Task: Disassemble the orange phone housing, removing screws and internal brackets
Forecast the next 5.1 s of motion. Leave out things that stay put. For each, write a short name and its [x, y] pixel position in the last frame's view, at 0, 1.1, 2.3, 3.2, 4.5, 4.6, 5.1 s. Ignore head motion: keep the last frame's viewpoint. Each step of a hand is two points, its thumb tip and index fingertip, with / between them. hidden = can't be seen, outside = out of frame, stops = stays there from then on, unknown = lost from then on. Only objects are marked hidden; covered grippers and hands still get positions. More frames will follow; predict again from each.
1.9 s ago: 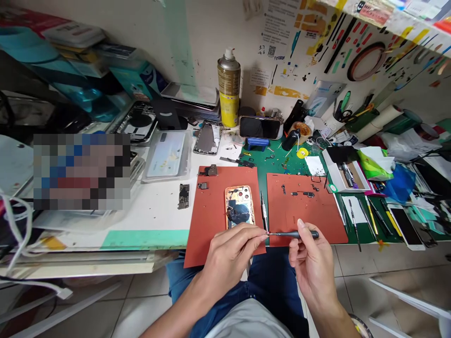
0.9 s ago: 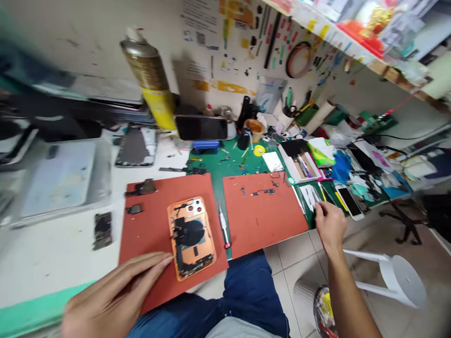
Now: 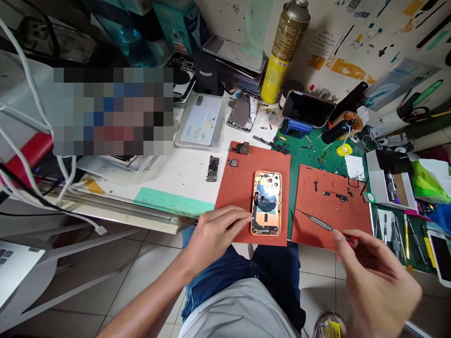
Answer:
silver screwdriver with red cap: [326, 226] [296, 238] [292, 235] [293, 233] [276, 248] [275, 249] [269, 246]
left hand: [248, 219]/[253, 221] [254, 225]/[258, 226] [252, 224]/[259, 225] [252, 225]/[258, 226] [252, 237]/[256, 227] stops
right hand: [334, 235]/[344, 231] [290, 238]/[302, 236] [285, 236]/[295, 233] [285, 234]/[296, 232] [275, 245]/[278, 251] [271, 244]/[275, 250] [267, 242]/[269, 249]

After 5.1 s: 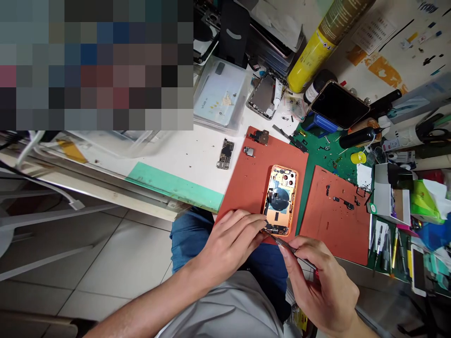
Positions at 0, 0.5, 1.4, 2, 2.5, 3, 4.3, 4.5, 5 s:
silver screwdriver with red cap: [293, 253] [278, 241] [270, 239] [269, 237] hidden hidden [358, 269] [350, 273] [333, 257]
right hand: [287, 246]/[291, 255] [279, 249]/[277, 245] [276, 246]/[269, 245] [279, 245]/[268, 244] [280, 254]/[265, 239] [282, 250]/[264, 238] [362, 267]/[372, 265] [355, 269]/[360, 268] [335, 257]/[341, 260]

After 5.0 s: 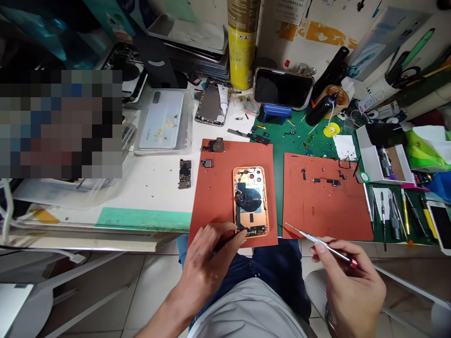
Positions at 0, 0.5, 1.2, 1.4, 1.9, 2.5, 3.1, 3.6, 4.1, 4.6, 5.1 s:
silver screwdriver with red cap: [321, 244] [284, 199] [279, 197] stops
small dark metal bracket: [317, 180] [317, 180] [317, 180] [317, 180] [317, 179] [285, 211] [242, 230] [241, 231] [243, 229] [241, 230] [244, 227]
right hand: [319, 245]/[329, 246] [290, 211]/[284, 212] [344, 190]/[336, 187] [342, 183]/[335, 178] [321, 179]/[313, 177] [294, 209]/[286, 207] [259, 231]/[242, 230] [259, 232]/[240, 233] [256, 231]/[241, 233] [252, 226]/[242, 233] [253, 221]/[242, 229]

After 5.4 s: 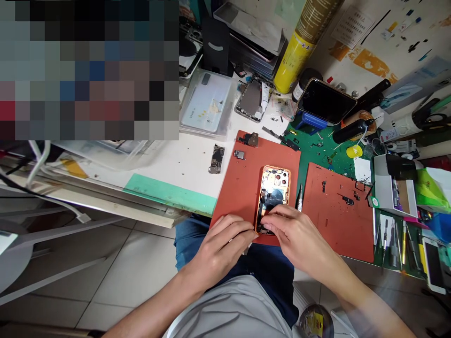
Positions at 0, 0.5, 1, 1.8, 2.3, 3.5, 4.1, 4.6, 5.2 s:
left hand: [251, 239]/[259, 237] [249, 239]/[259, 236] [248, 237]/[259, 235] [252, 235]/[270, 230] stops
right hand: [276, 224]/[261, 232] [277, 226]/[261, 233] [274, 224]/[262, 235] [278, 231]/[267, 225] [276, 226]/[270, 229] [276, 224]/[273, 234] [278, 226]/[273, 233] [277, 225]/[273, 233] [280, 226]/[272, 229]

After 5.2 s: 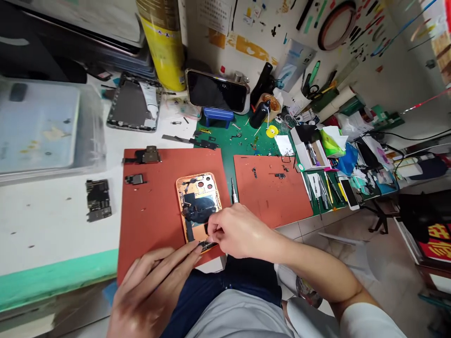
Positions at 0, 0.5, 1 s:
left hand: [182, 265]/[201, 249] [188, 264]/[203, 253] [194, 262]/[201, 244]
right hand: [222, 234]/[212, 243] [229, 223]/[226, 233] [250, 238]/[253, 243]

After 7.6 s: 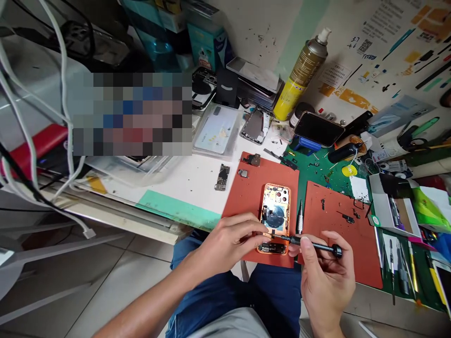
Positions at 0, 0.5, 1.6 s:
right hand: [304, 239]/[323, 235] [304, 247]/[326, 243] [302, 250]/[322, 240]

